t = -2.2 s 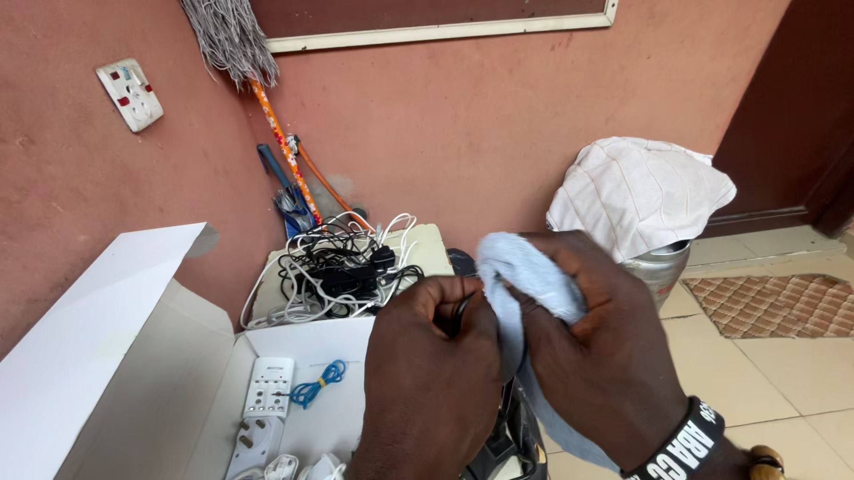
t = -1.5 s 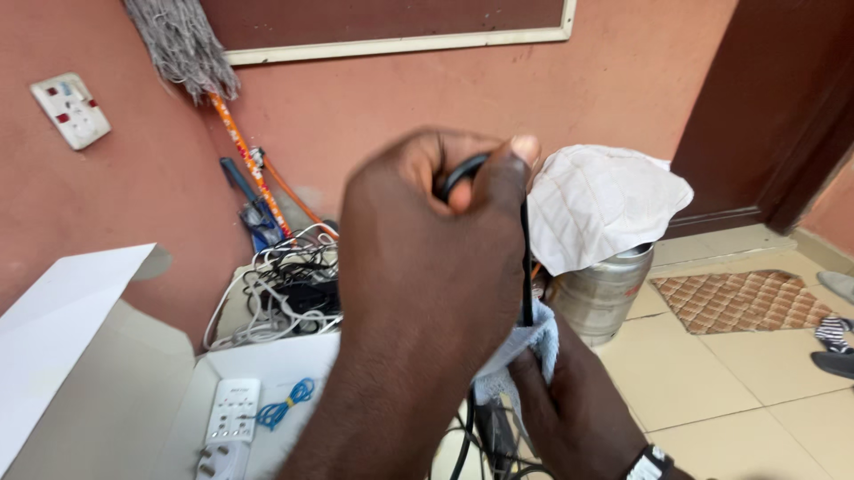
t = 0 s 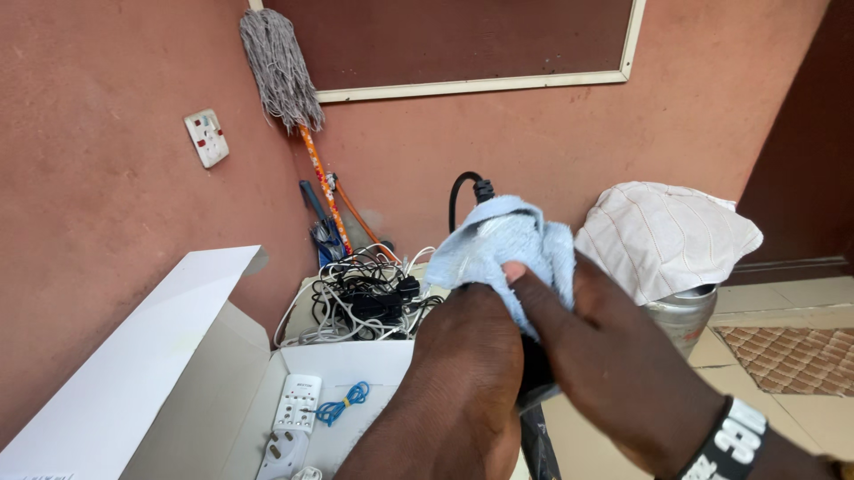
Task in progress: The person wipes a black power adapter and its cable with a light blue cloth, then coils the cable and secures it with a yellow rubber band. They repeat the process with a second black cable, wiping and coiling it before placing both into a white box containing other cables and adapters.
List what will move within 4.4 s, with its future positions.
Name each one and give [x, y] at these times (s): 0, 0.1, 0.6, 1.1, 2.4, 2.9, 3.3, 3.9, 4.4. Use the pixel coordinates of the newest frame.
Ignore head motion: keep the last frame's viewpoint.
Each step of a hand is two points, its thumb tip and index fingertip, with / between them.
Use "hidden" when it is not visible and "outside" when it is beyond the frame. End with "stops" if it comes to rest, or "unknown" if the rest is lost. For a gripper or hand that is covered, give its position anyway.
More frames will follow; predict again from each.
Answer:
light blue cloth: [504, 247] [508, 241] [511, 254] [500, 258] [544, 290] [573, 252] [577, 326] [549, 387] [587, 331]
black power adapter with cable: [534, 357] [542, 334] [548, 327] [525, 334] [474, 301] [496, 274] [495, 324] [398, 250] [495, 402]
left hand: [488, 275]/[515, 276] [508, 271]/[536, 287] [530, 331]/[526, 361] [474, 267]/[426, 297] [454, 283]/[472, 277] [474, 321]/[469, 377] [536, 368]/[498, 300] [437, 253]/[388, 220] [492, 304]/[492, 338]
right hand: [519, 270]/[506, 272] [515, 250]/[504, 270] [524, 249]/[499, 260] [522, 254]/[520, 304] [571, 280]/[563, 292] [599, 180]/[556, 188] [548, 271]/[569, 298] [550, 333]/[568, 340] [587, 250]/[561, 299]

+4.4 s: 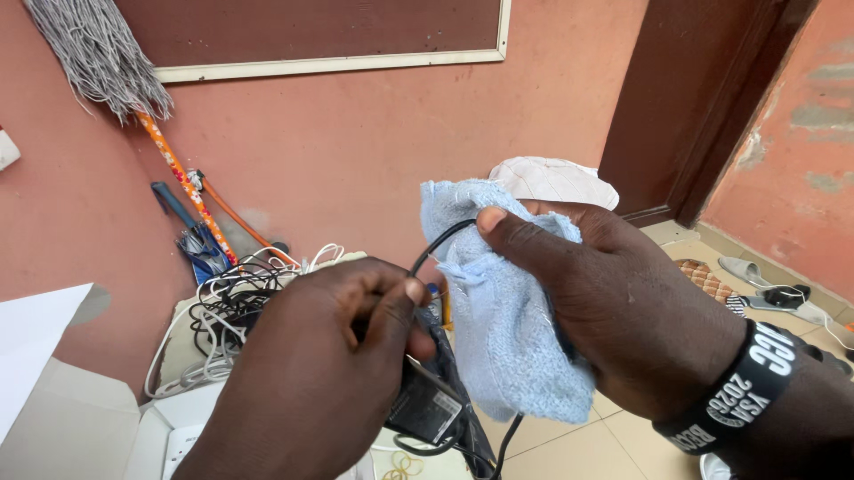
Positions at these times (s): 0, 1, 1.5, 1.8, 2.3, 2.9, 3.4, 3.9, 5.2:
light blue cloth: [504, 307] [507, 312] [496, 431] [494, 339] [461, 396] [492, 341] [466, 436] outside [460, 477]
black power adapter with cable: [424, 403] outside outside outside outside outside outside outside outside
left hand: [405, 297]/[410, 333] [454, 284]/[424, 322] [327, 174]/[351, 201] [509, 190]/[442, 239] [339, 165]/[345, 189] [362, 299]/[357, 278] [415, 303]/[415, 353] [403, 283]/[418, 323] [350, 283]/[384, 319]
right hand: [494, 224]/[474, 277] [519, 239]/[481, 256] [506, 401]/[480, 389] [495, 263]/[462, 268] [453, 343]/[448, 367] [510, 289]/[485, 282] [438, 348]/[415, 369] [454, 446]/[442, 464] [451, 429]/[433, 438]

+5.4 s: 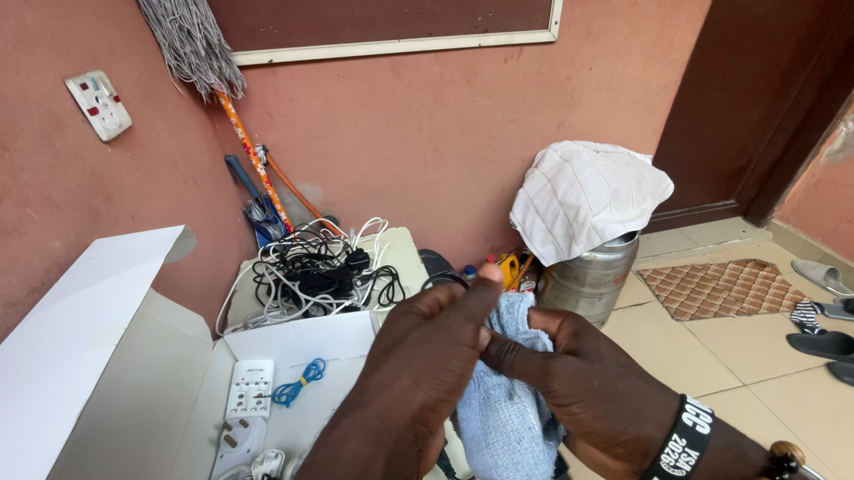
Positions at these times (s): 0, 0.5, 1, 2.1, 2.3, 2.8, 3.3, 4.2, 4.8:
light blue cloth: [507, 397] [511, 431] [492, 430] [515, 366] [525, 347] [497, 455] [504, 355] [458, 316] [494, 285]
black power adapter with cable: [447, 280] [444, 416] [462, 396] [410, 404] [419, 415] [431, 335] [414, 402] [482, 392] [486, 463]
left hand: [479, 279]/[496, 317] [408, 276]/[434, 286] [414, 287]/[440, 282] [523, 418]/[504, 437] [536, 472]/[519, 475] [414, 347]/[450, 390] [528, 437]/[510, 451] [459, 339]/[475, 393] [510, 308]/[524, 385]
right hand: [481, 340]/[464, 337] [491, 464]/outside [481, 457]/[479, 470] [517, 334]/[487, 324] [529, 298]/[504, 284] [515, 402]/[500, 405] [519, 331]/[493, 329] [459, 293]/[434, 293] [473, 260]/[450, 292]

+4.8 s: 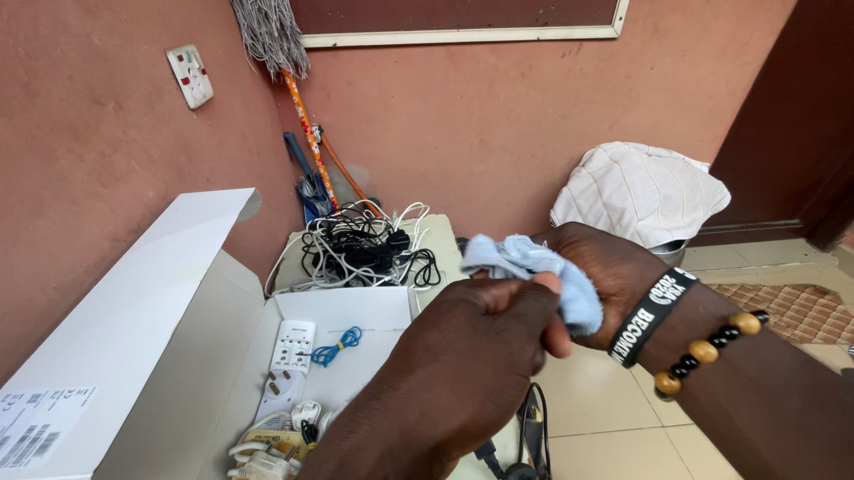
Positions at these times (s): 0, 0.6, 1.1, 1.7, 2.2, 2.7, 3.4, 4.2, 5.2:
light blue cloth: [536, 271] [559, 227] [587, 289] [567, 298] [625, 272] [591, 199] [623, 169] [607, 229] [573, 237]
black power adapter with cable: [514, 433] [527, 404] [521, 385] [515, 363] [534, 354] [566, 311] [583, 239] [587, 147] [500, 122]
left hand: [552, 292]/[558, 366] [541, 256]/[556, 316] [659, 368]/[650, 381] [498, 249]/[538, 275] [513, 255]/[554, 305] [547, 211]/[562, 284] [555, 117]/[619, 166] [588, 126]/[569, 149] [483, 38]/[435, 112]
right hand: [518, 245]/[493, 273] [604, 221]/[559, 222] [555, 241]/[534, 241] [543, 232]/[531, 261] [596, 163]/[553, 179] [554, 147]/[549, 133] [616, 229]/[601, 189] [550, 186]/[554, 165] [551, 226]/[550, 232]

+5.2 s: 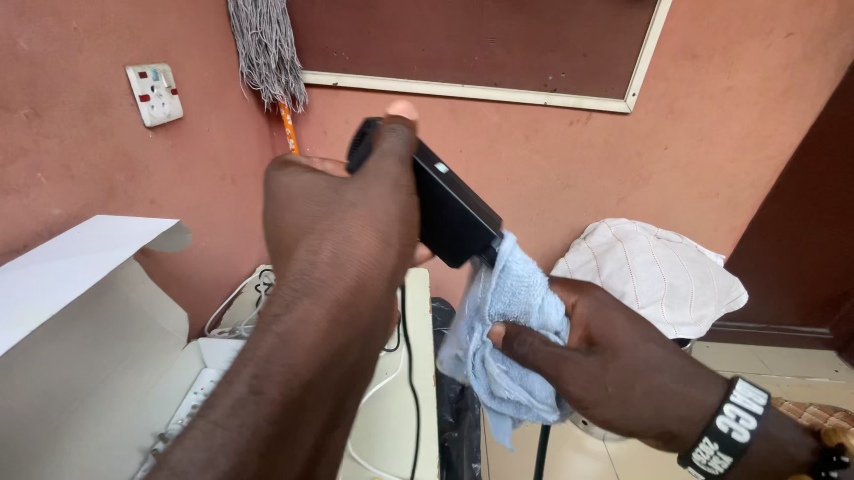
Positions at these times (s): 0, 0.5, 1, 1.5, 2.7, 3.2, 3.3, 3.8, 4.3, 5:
light blue cloth: [507, 333] [514, 340] outside [464, 444] outside outside outside outside outside outside
black power adapter with cable: [434, 197] [462, 206] [491, 343] [456, 328] [486, 344] [513, 374] [498, 340] [514, 369] [532, 402] [537, 391]
left hand: [411, 110]/[363, 177] [486, 204]/[448, 204] [528, 350]/[535, 404] [434, 309]/[460, 319] [503, 334]/[517, 343] [509, 346]/[534, 356] [504, 334]/[532, 353] [543, 354]/[569, 365] [589, 395]/[606, 447] [569, 379]/[584, 398]
right hand: [480, 319]/[488, 321] [513, 324]/[516, 331] outside [455, 435]/[509, 403] outside outside outside outside outside/[548, 466] outside

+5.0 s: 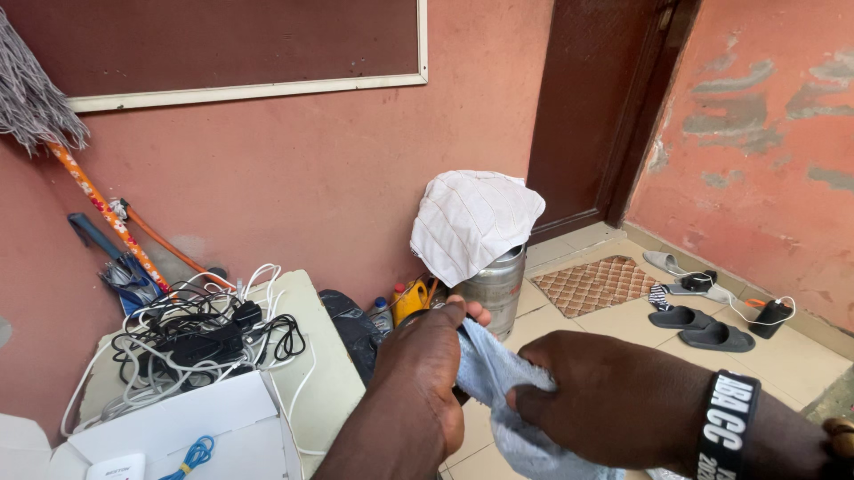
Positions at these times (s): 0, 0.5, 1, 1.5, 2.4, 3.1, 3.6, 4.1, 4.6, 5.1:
light blue cloth: [520, 407] [511, 391] [478, 387] [472, 366] [487, 396] [480, 359] [484, 380] [472, 386] [461, 399] [478, 385]
black power adapter with cable: [440, 320] [463, 305] [459, 299] [408, 228] [400, 238] [397, 165] [406, 170] [475, 232] [435, 265] [465, 262]
left hand: [459, 300]/[475, 310] [435, 257]/[454, 267] [419, 218]/[464, 235] [432, 209]/[475, 236] [458, 225]/[490, 265] [451, 172]/[485, 206] [471, 186]/[504, 221] [433, 184]/[473, 202] [405, 149]/[432, 161] [451, 160]/[474, 167]
right hand: [513, 397]/[535, 392] [510, 383]/[539, 394] [479, 392]/[495, 410] [492, 362]/[487, 374] [488, 361]/[500, 394] [484, 319]/[495, 334] [495, 330]/[487, 341] [478, 358]/[503, 367] [443, 367]/[482, 395] [462, 341]/[485, 382]

